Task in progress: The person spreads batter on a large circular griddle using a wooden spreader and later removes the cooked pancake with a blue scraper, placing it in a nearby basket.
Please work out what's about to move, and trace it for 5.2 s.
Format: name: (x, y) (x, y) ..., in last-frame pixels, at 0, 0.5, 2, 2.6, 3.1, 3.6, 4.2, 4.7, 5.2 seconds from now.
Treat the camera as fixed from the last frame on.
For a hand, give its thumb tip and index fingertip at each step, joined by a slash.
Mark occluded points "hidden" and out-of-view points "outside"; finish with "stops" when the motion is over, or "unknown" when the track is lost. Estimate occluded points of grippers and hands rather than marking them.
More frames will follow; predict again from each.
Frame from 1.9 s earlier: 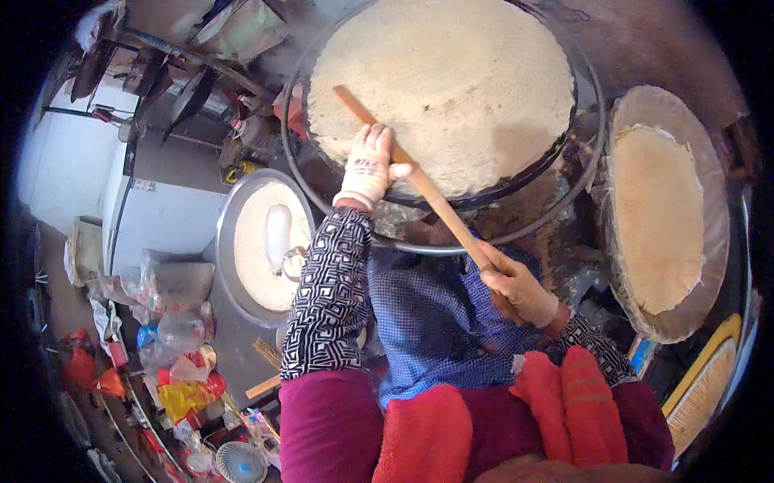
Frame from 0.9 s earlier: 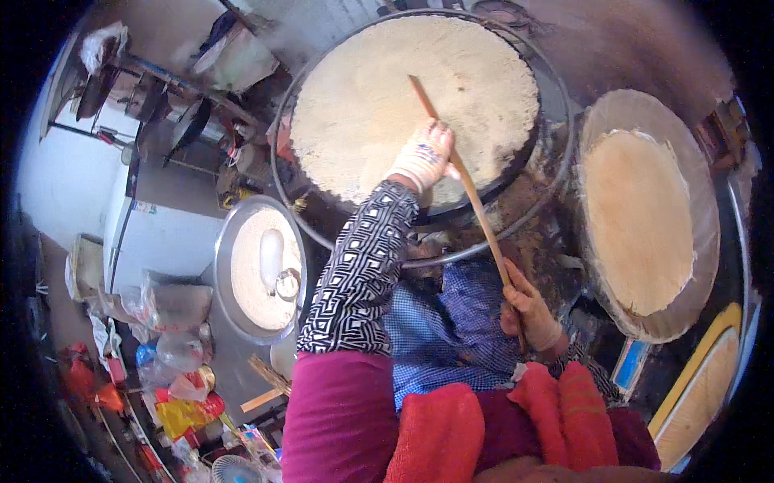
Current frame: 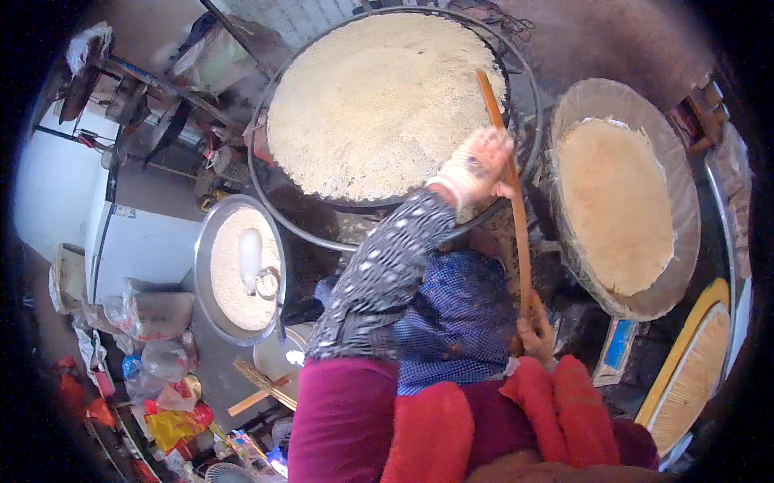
long flat wooden spreader: (515, 199) (412, 177) (498, 196) (390, 170) (362, 249) (460, 185) (361, 223) (491, 125) (436, 222)
left hand: (509, 195)/(508, 141) (396, 138)/(378, 121) (494, 182)/(488, 138) (368, 147)/(351, 120) (354, 252)/(317, 211) (442, 164)/(431, 129) (341, 221)/(312, 188) (370, 250)/(361, 237) (451, 280)/(437, 240)
right hand: (519, 323)/(530, 294) (453, 246)/(444, 228) (517, 297)/(517, 275) (429, 230)/(422, 212) (445, 325)/(440, 291) (495, 269)/(488, 247) (428, 295)/(420, 269) (526, 205)/(528, 180) (515, 330)/(515, 299)

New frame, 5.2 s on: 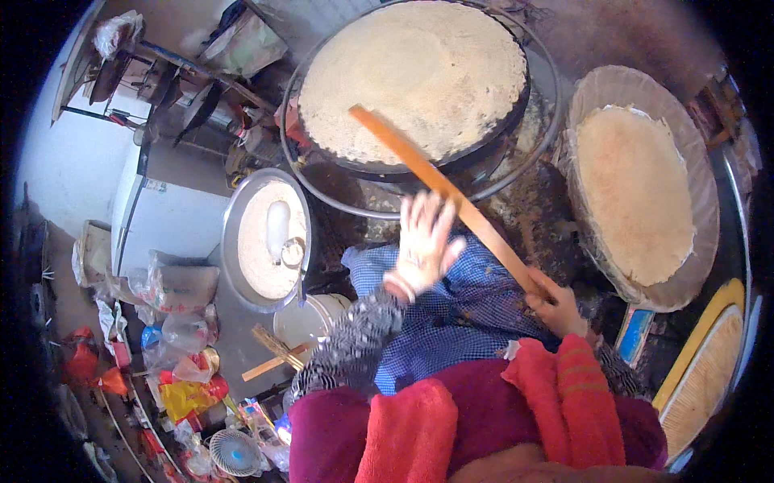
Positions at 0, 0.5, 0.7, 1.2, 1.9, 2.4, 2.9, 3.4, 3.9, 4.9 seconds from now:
long flat wooden spreader: (453, 196) (470, 176) (424, 193) (451, 145) (363, 319) (319, 410) stops
blue scraper: (634, 334) (634, 334) (634, 334) (634, 334) (634, 334) (634, 334) (622, 313) (475, 273) (435, 194) (422, 192)
round black griddle with metal ring: (417, 94) (417, 94) (417, 94) (399, 102) (400, 115) stops
left hand: (464, 244)/(450, 204) (454, 160)/(443, 119) (402, 179)/(382, 144) (369, 216)/(359, 204) (480, 244)/(468, 232) (386, 276)/(359, 259) (398, 266)/(370, 247) (395, 272)/(372, 257) (297, 249)/(276, 237) (473, 307)/(466, 285)
right hand: (529, 300)/(529, 270) (515, 264)/(509, 245) (477, 268)/(472, 243) (530, 216)/(524, 191) (427, 332)/(407, 319) (546, 301)/(555, 283) (603, 327)/(624, 321) (499, 267)/(490, 255) (461, 189)/(449, 182) (442, 175)/(439, 172)

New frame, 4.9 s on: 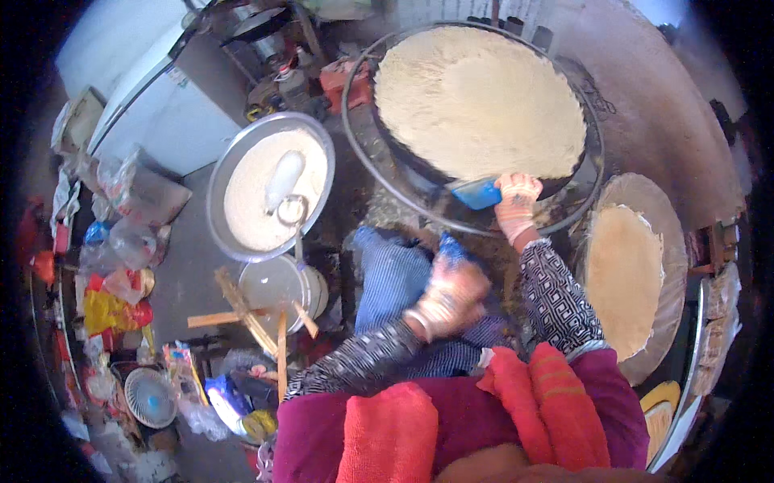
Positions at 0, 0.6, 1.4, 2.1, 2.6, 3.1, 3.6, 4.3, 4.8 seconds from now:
large thin pancake: (480, 104) (480, 104) (480, 104) (494, 88) (506, 93) (519, 100) (524, 112) (535, 126) (547, 137)
blue scraper: (479, 192) (473, 187) (469, 183) (434, 148) (439, 150) (445, 148) (448, 150) (465, 146) (479, 146)
round black griddle with metal ring: (476, 118) (476, 118) (476, 118) (476, 118) (499, 124) (513, 184) stops
left hand: (480, 310)/(481, 288) (421, 269)/(405, 240) (426, 267)/(412, 240) (326, 192)/(314, 167) (389, 208)/(387, 208) (447, 322)/(443, 287) (443, 318)/(437, 286) (373, 226)/(366, 200) (483, 364)/(492, 340)
right hand: (498, 187)/(497, 184) (497, 178)/(496, 175) (489, 174)/(490, 170) (468, 159)/(456, 141) (466, 159)/(461, 147) (467, 156)/(463, 147) (462, 160)/(460, 148) (473, 153)/(473, 148) (482, 152)/(480, 149)

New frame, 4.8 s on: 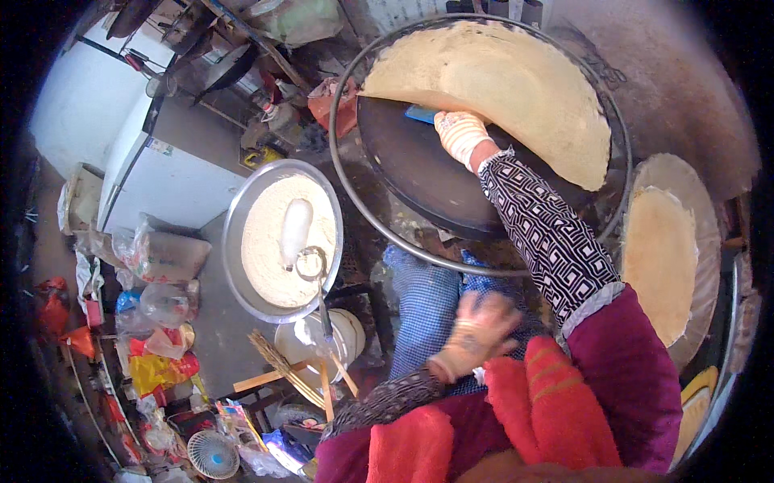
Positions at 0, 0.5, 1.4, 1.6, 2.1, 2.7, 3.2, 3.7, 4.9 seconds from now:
large thin pancake: (496, 85) (509, 97) (506, 120) (515, 139) (515, 139) (499, 163) (490, 175) (536, 207) (659, 303)
blue scraper: (424, 115) (421, 113) (579, 181) (591, 234) (601, 417) stops
left hand: (509, 341)/(511, 312) (459, 342)/(451, 312) (455, 350)/(449, 321) (458, 349)/(454, 321) (451, 347)/(447, 321) (429, 185)/(402, 157) (424, 172)/(400, 146) (474, 229)/(454, 198) (447, 357)/(438, 334)
right hand: (444, 125)/(443, 123) (439, 123)/(439, 123) (549, 168)/(548, 151) (599, 266)/(599, 251) (592, 424)/(595, 423) (587, 401)/(593, 397) (586, 340)/(590, 328) (585, 263)/(577, 255) (612, 298)/(611, 298)

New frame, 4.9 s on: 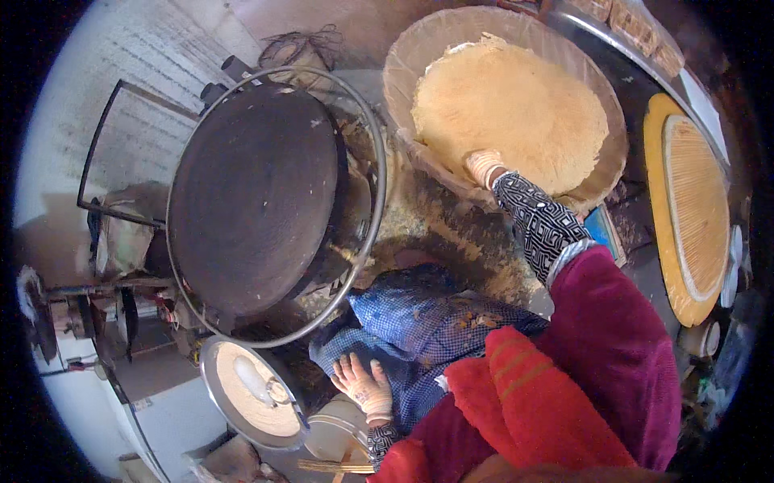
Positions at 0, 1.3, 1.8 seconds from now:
large thin pancake: (510, 117) (445, 220) (445, 220)
long wooden stick: hidden (348, 429) (280, 388)
left hand: (376, 363)/(352, 355) (407, 443)/(391, 441) (361, 392)/(344, 386)
right hand: (471, 166)/(472, 166) (361, 438)/(339, 436) (345, 357)/(347, 342)

